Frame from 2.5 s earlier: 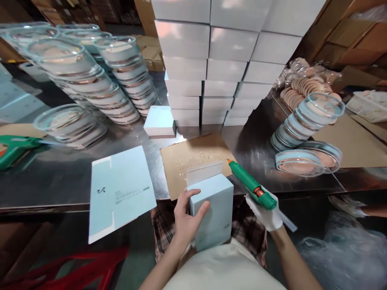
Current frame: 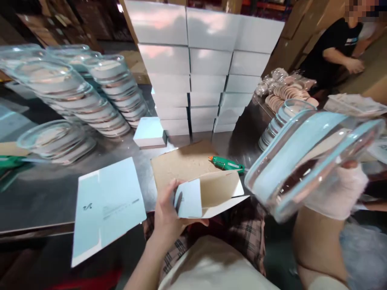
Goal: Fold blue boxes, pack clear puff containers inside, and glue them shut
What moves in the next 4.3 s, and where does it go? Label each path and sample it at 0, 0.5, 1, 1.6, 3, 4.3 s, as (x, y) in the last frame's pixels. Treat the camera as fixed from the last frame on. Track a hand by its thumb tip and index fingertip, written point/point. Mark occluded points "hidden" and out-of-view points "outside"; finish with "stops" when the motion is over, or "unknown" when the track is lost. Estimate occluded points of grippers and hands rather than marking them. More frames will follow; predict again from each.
light blue cardboard box: (209, 199) (210, 201) (211, 202) (207, 200) (202, 209) (207, 219)
clear oval puff container: (311, 161) (255, 184) (213, 201) hidden hidden hidden
right hand: (333, 156)/(316, 145) (275, 205)/(248, 170) (246, 220)/(237, 188) (232, 180)/(237, 181) unknown

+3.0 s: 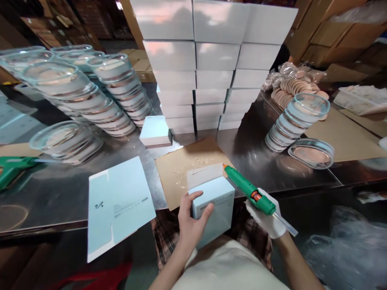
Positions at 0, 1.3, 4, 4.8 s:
light blue cardboard box: (213, 209) (219, 220) (152, 122) (152, 122)
light blue cardboard box: (120, 205) (120, 205) (150, 219) (197, 228)
left hand: (209, 203)/(200, 195) (207, 202)/(201, 201) (99, 250)/(106, 233) (176, 222)/(184, 214)

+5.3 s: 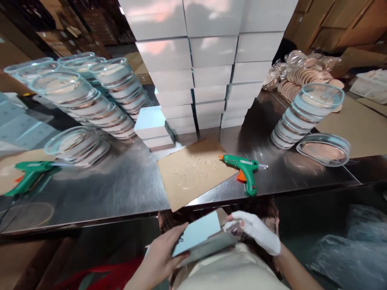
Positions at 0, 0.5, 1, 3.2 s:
light blue cardboard box: (203, 236) (214, 224) (210, 218) (220, 224)
left hand: (185, 248)/(187, 222) (206, 251)/(200, 219) (204, 226)/(196, 214) (204, 213)/(197, 200)
right hand: (241, 222)/(227, 218) (236, 230)/(231, 201) (248, 183)/(249, 178) (229, 186)/(222, 181)

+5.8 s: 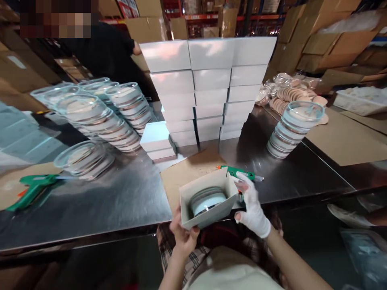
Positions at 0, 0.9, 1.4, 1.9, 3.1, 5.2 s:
green hot glue gun: (240, 174) (241, 177) (249, 199) (239, 209) (233, 175) (233, 175)
light blue cardboard box: (209, 205) (205, 210) (214, 227) (213, 227) (210, 233) (154, 129)
left hand: (195, 229)/(189, 207) (196, 222)/(188, 212) (209, 213)/(204, 206) (207, 215)/(202, 208) (195, 214)/(194, 212) (157, 140)/(146, 138)
right hand: (240, 215)/(236, 183) (242, 186)/(245, 189) (237, 214)/(239, 222) (236, 220)/(241, 220) (222, 220)/(212, 207) unknown

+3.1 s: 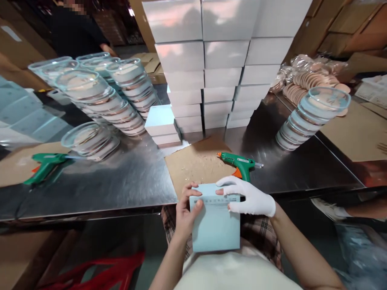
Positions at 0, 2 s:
light blue cardboard box: (216, 217) (159, 112)
left hand: (201, 199)/(200, 197) (162, 125)/(151, 122)

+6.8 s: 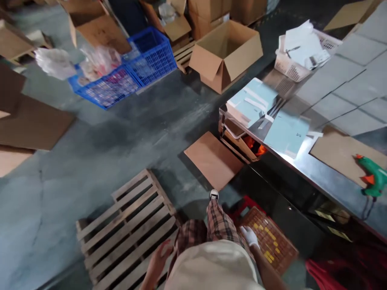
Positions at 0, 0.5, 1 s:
right hand: (233, 219)/(234, 218) (200, 214)/(198, 215) (203, 168)/(205, 169)

